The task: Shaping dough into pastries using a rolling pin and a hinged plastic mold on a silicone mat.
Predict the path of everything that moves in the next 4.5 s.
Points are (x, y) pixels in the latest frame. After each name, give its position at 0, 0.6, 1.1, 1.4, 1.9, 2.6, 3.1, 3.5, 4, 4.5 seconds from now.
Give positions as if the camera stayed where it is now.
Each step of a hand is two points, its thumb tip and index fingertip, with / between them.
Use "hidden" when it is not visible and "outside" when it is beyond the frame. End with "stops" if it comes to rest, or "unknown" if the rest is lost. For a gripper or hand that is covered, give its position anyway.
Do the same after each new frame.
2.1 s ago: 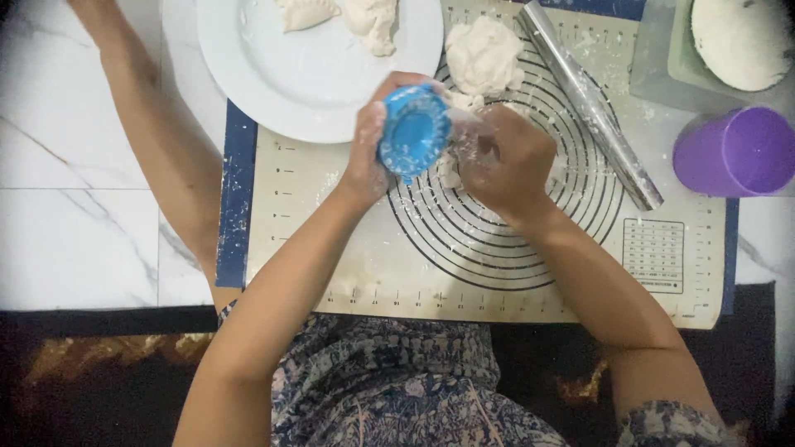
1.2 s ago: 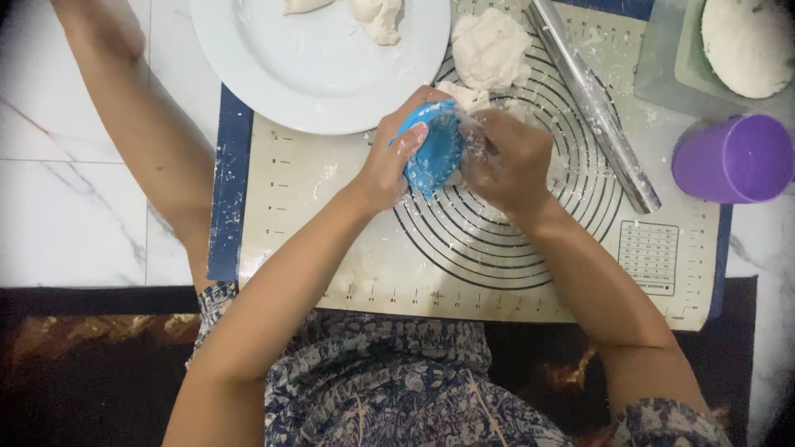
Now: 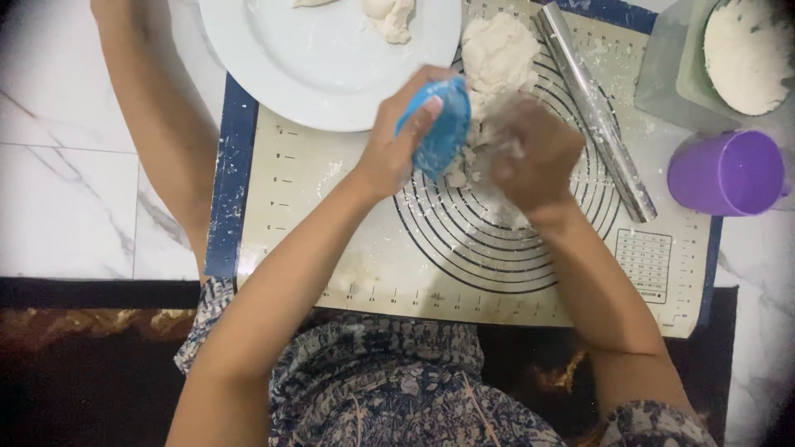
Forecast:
blue hinged plastic pastry mold: (439, 124) (373, 61) (345, 43) (347, 36) stops
small lump of dough scraps: (477, 122) (477, 122) (449, 99) (452, 114) (446, 147) (440, 147) (439, 145) (472, 129) (481, 129) (477, 135)
clear plastic sheet: (499, 139) (562, 70) (545, 106) stops
left hand: (437, 102)/(461, 84) (366, 58)/(298, 4) (395, 72)/(381, 36) (419, 84)/(409, 55) (429, 93)/(425, 69) (422, 109)/(419, 84) (418, 106)/(416, 83) (429, 106)/(426, 80) (469, 181)/(469, 118) (467, 180)/(458, 120)
right hand: (508, 107)/(508, 96) (569, 90)/(565, 61) (454, 136)/(458, 88) (458, 140)/(454, 98) (453, 196)/(442, 136) (471, 175)/(440, 136) (466, 162)/(439, 136) (476, 153)/(468, 122) (532, 143)/(526, 107) (513, 154)/(501, 130)

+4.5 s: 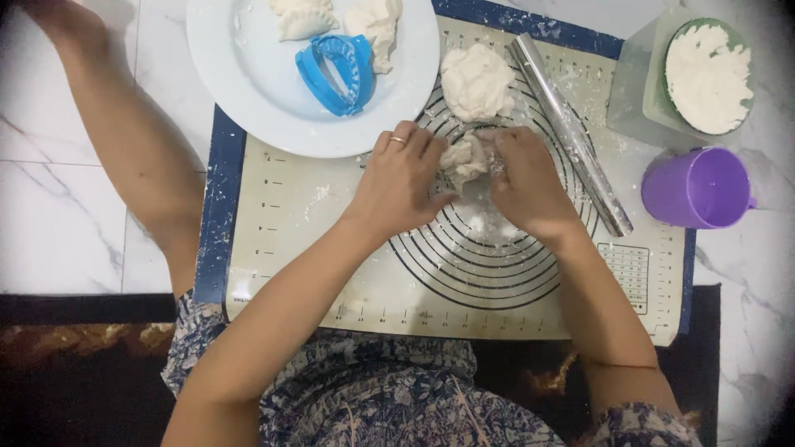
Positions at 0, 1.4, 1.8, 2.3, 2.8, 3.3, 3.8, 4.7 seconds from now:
small lump of dough scraps: (463, 160) (450, 156) (453, 154) (455, 150) (453, 160) (411, 184) (422, 163) (421, 190)
left hand: (455, 199)/(445, 142) (444, 172)/(444, 153) (444, 158)/(444, 148) (441, 148)/(442, 142) (414, 109)/(405, 93) (402, 102)/(399, 88) (409, 108)/(394, 91) (387, 101)/(381, 84)
right hand: (498, 175)/(487, 150) (468, 183)/(450, 146) (471, 175)/(450, 147) (474, 165)/(460, 146) (476, 181)/(465, 143) (445, 194)/(416, 167) (457, 180)/(428, 169) (442, 139)/(426, 118)

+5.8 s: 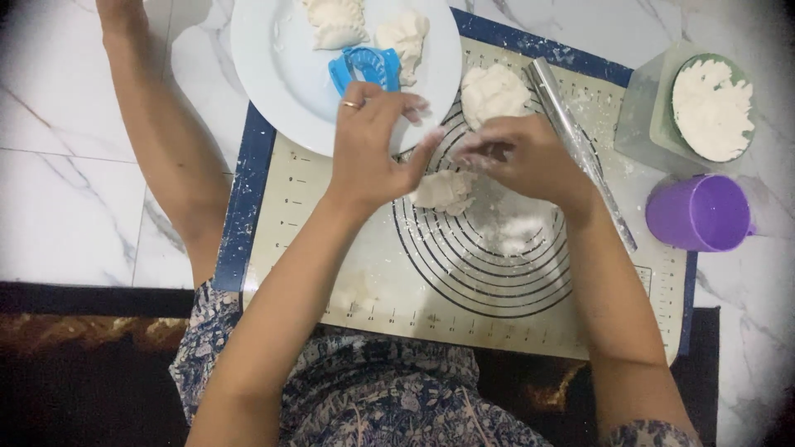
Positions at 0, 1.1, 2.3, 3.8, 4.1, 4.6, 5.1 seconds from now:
small lump of dough scraps: (443, 191) (440, 190) (447, 170) (488, 155) (482, 150) (455, 153) (455, 166)
left hand: (442, 134)/(426, 111) (424, 217)/(429, 165) (433, 168)/(437, 160) (467, 195)/(472, 151) (462, 175)/(463, 140) (443, 171)/(456, 133) (440, 193)/(449, 138)
right hand: (461, 162)/(458, 152) (460, 207)/(448, 172) (464, 179)/(450, 163) (509, 151)/(489, 142) (483, 166)/(471, 149) (483, 177)/(465, 154) (457, 200)/(466, 142)

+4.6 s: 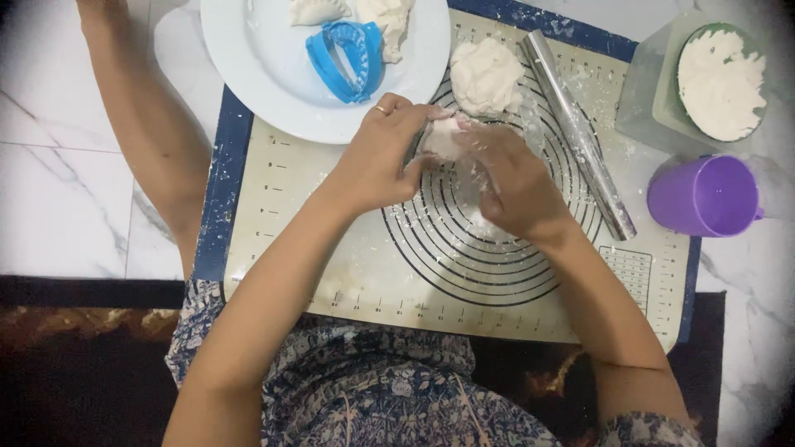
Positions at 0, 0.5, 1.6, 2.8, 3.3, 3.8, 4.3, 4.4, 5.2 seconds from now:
small lump of dough scraps: (443, 139) (445, 153) (441, 154) (461, 139) (456, 158) (457, 152) (454, 141) (455, 139) (460, 142)
left hand: (433, 159)/(445, 118) (432, 181)/(440, 123) (420, 159)/(427, 136) (441, 153)/(448, 130) (447, 184)/(444, 135) (441, 163)/(446, 131) (434, 142)/(444, 128) stops
right hand: (474, 163)/(455, 140) (449, 188)/(458, 127) (444, 168)/(445, 141) (475, 150)/(466, 130) (482, 186)/(467, 137) (462, 170)/(460, 137) (470, 154)/(458, 130) (471, 152)/(458, 130) (486, 179)/(464, 133)

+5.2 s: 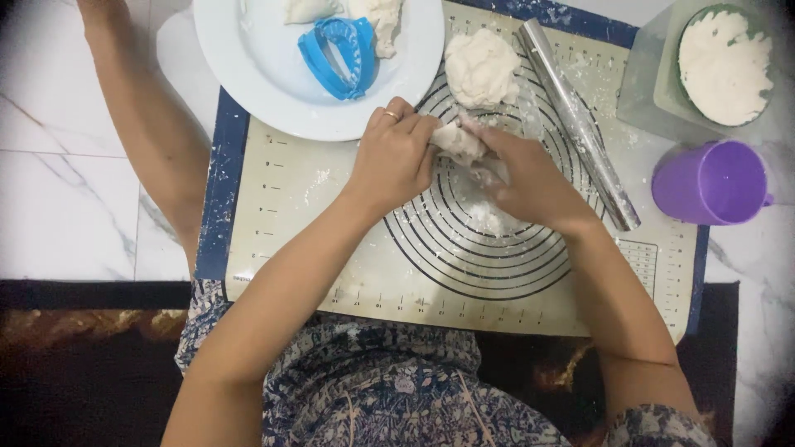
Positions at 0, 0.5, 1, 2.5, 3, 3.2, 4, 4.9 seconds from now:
left hand: (434, 140)/(438, 127) (434, 152)/(437, 132) (435, 141)/(435, 143) (440, 154)/(436, 149) (442, 152)/(436, 151) (440, 152)/(437, 149) (442, 154)/(439, 148) (437, 164)/(435, 151)
right hand: (483, 178)/(460, 132) (479, 176)/(465, 142) stops

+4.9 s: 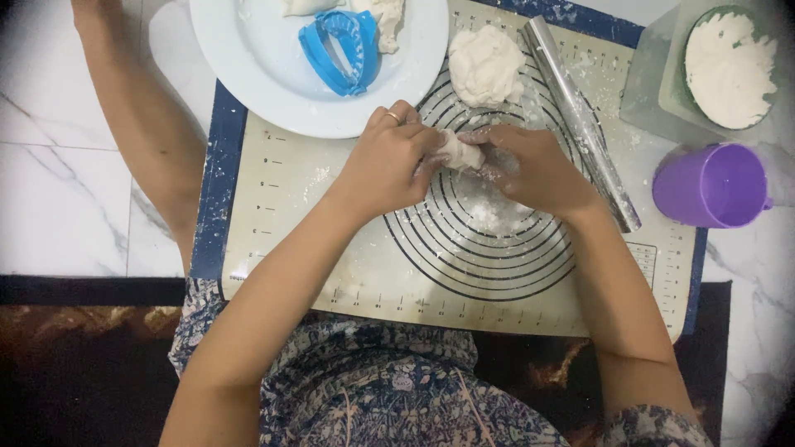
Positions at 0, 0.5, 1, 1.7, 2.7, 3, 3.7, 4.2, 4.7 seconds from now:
right hand: (472, 172)/(469, 143) (470, 168)/(469, 142) (466, 164)/(467, 141) (465, 165)/(467, 139) (468, 164)/(468, 140) (470, 163)/(468, 138) (473, 164)/(468, 138) (465, 160)/(464, 138) (459, 155)/(465, 136)

